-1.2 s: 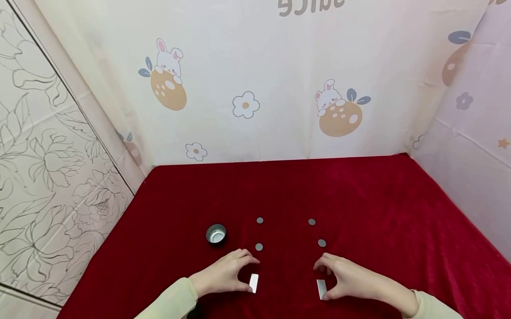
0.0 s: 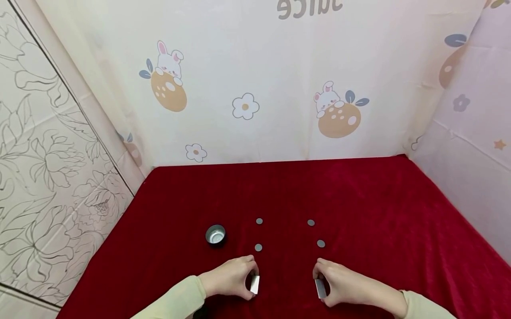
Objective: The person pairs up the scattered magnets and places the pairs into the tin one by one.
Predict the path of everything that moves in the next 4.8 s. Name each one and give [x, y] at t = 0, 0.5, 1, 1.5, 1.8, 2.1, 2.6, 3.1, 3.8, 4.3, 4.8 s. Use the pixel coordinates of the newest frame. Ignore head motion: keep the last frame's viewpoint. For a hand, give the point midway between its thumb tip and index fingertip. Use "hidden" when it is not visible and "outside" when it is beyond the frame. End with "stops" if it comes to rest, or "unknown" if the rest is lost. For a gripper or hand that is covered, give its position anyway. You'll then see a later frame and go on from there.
silver rectangular magnet: [255, 284] [265, 283] [272, 284] [277, 284] [283, 286] [285, 288] [283, 290] [275, 285] [258, 263] [245, 251] [235, 240]
silver rectangular magnet: [320, 289] [310, 284] [300, 283] [296, 283] [292, 285] [292, 286] [291, 287] [283, 281] [266, 260] [252, 249] [243, 238]
left hand: [263, 288] [273, 287] [282, 288] [285, 288] [287, 288] [288, 288] [278, 276] [260, 257] [231, 239] [224, 235] [223, 234]
right hand: [329, 292] [319, 289] [308, 287] [303, 287] [301, 289] [300, 290] [296, 288] [287, 278] [272, 257] [259, 244] [250, 236]

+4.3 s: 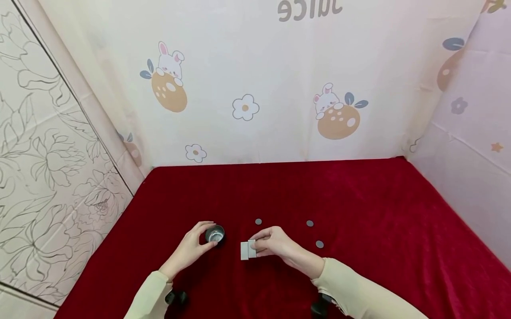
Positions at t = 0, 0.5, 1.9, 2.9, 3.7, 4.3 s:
silver rectangular magnet: [244, 251] [234, 240] [216, 236] [215, 237] [216, 237] hidden
silver rectangular magnet: [252, 249] [242, 239] [223, 233] [220, 234] [221, 235] hidden
right hand: [258, 244] [249, 236] [230, 230] [227, 230] [228, 234] [251, 236]

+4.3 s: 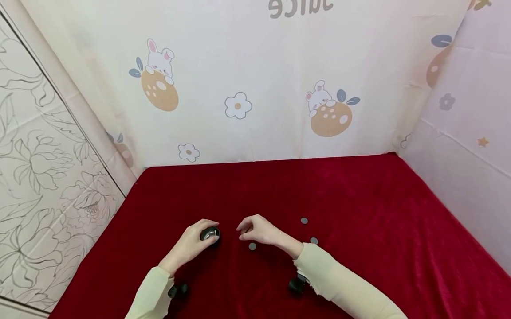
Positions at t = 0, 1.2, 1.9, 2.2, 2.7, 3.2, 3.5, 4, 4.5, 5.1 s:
gray round magnet: [252, 246] [252, 246] [252, 246] [252, 247] [253, 247] [255, 247] [259, 247] [265, 248] [270, 247] [273, 247]
gray round magnet: [314, 240] [314, 240] [314, 240] [314, 241] [314, 242] [308, 242] [303, 242] [295, 243] [288, 244] [282, 246]
left hand: [225, 232] [259, 241] [262, 247] [263, 248] [263, 249] [265, 249] [268, 250] [274, 250] [279, 250] [283, 250]
right hand: [245, 235] [302, 235] [318, 241] [317, 244] [321, 245] [317, 245] [312, 245] [303, 245] [296, 247] [290, 248]

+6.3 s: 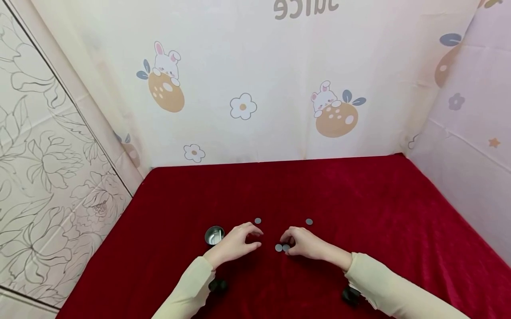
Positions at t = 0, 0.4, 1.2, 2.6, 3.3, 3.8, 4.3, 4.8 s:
gray round magnet: [279, 248] [279, 248] [278, 251] [244, 240] [227, 236] [218, 234] [212, 234] hidden
gray round magnet: [286, 247] [286, 247] [283, 250] [247, 240] [229, 236] [220, 234] [214, 233] hidden
left hand: [269, 241] [255, 238] [228, 236] [219, 237] stops
right hand: [291, 250] [288, 250] [287, 252] [254, 243] [234, 239] [226, 238] [219, 237] [223, 235]

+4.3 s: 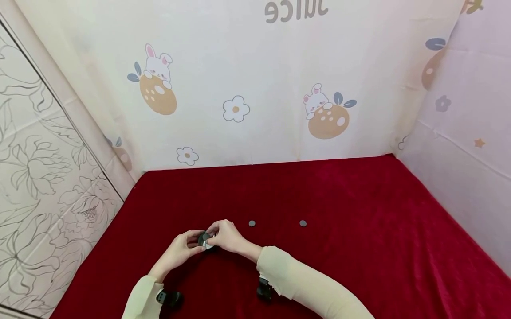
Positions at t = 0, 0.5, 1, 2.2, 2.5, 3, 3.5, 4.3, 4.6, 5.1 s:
left hand: [212, 241] [212, 241] [215, 237] [251, 223] [256, 222] [260, 223] [262, 225] stops
right hand: [213, 240] [217, 238] [233, 236] [282, 227] [290, 223] [302, 222] [307, 224] stops

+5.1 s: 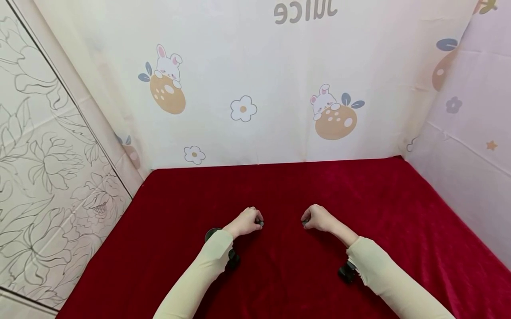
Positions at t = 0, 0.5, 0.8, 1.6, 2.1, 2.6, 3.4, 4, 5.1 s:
gray round magnet: [261, 223] [267, 224] [270, 225] [275, 226] [278, 227] [278, 228] [276, 228] [277, 229] [259, 228]
gray round magnet: [304, 223] [298, 225] [295, 225] [286, 226] [283, 227] [283, 227] [282, 227] [281, 228] [263, 228]
left hand: [270, 226] [276, 227] [279, 228] [285, 229] [287, 229] [286, 229] [264, 229] [243, 227] [216, 236]
right hand: [311, 226] [305, 226] [302, 227] [293, 228] [291, 229] [290, 229] [286, 229] [285, 231] [268, 229]

